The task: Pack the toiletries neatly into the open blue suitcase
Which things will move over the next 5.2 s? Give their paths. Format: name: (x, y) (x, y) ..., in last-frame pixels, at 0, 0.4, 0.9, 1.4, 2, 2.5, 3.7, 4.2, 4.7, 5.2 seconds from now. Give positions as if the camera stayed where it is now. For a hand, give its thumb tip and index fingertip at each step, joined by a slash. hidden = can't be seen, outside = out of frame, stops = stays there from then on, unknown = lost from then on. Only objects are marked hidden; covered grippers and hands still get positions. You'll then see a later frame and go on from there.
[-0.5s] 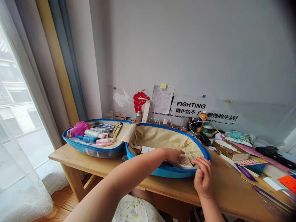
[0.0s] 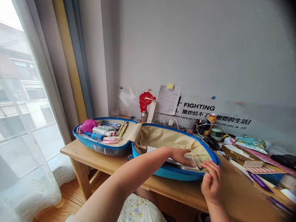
white bottle with green label: (99, 131) (99, 131) (99, 131) (105, 132) (116, 117) (161, 139) (158, 146) (155, 145) stops
small clear bottle: (106, 128) (106, 128) (106, 128) (106, 128) (106, 128) (106, 128) (106, 128) (106, 128) (107, 128) (145, 119)
left hand: (196, 168)/(190, 150) (142, 122)/(142, 125) (96, 131)/(101, 129) (99, 135)/(105, 131) (114, 123)/(115, 118) (155, 143)/(157, 139) (154, 142)/(157, 141) (118, 127)/(121, 121) (106, 132)/(110, 128) (139, 123)/(142, 117)

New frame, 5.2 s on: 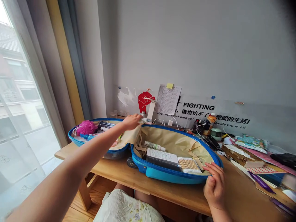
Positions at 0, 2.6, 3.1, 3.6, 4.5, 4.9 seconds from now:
small clear bottle: (144, 120) (154, 141) stops
slim pink and green packet: (119, 130) (119, 130) (119, 130) (119, 130) (122, 127) (132, 120)

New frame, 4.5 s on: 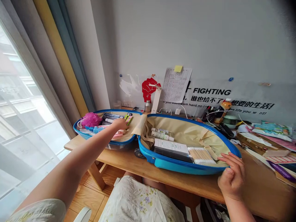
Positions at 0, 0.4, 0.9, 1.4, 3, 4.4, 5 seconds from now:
slim pink and green packet: (126, 118) (137, 110) (174, 145) (175, 145) (178, 146) stops
slim pink and green packet: (129, 120) (129, 120) (129, 120) (129, 120) (125, 121) (170, 144) (175, 148)
left hand: (129, 128)/(125, 125) (136, 117)/(133, 115) (165, 145)/(165, 140) (164, 146)/(166, 141) (126, 121)/(122, 121) (168, 143)/(166, 139) (167, 148)/(167, 143)

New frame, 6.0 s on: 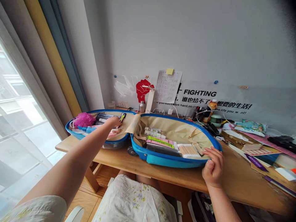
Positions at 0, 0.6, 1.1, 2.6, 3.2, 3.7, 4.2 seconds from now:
slim pink and green packet: (121, 118) (148, 111) (167, 149) (161, 147) stops
left hand: (124, 125)/(119, 123) (143, 116)/(142, 114) (159, 150)/(160, 145) (120, 128)/(117, 126) (120, 129)/(119, 125) unknown

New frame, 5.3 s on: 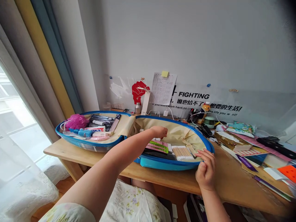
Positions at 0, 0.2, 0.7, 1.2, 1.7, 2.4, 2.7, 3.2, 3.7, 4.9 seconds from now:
left hand: (165, 136)/(165, 137) (165, 138)/(165, 138) (162, 141)/(162, 140) (162, 128)/(164, 130) (162, 128)/(164, 127) (165, 137)/(167, 137) (165, 137)/(166, 138) (163, 138)/(166, 139) (165, 140)/(165, 141) (164, 137)/(168, 138)

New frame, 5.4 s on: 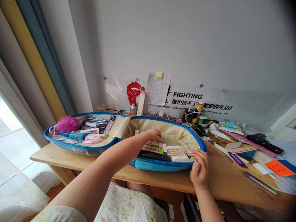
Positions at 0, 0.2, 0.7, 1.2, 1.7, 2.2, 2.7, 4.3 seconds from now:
small toothpaste tube: (91, 131) (91, 131) (91, 131) (91, 131) (91, 131) (91, 131) (91, 131) (171, 134)
left hand: (157, 140)/(160, 138) (156, 141)/(156, 139) (152, 143)/(159, 142) (158, 131)/(162, 131) (100, 125)/(101, 125) (91, 132)/(87, 130) (92, 132)/(86, 131) (167, 134)/(167, 131)

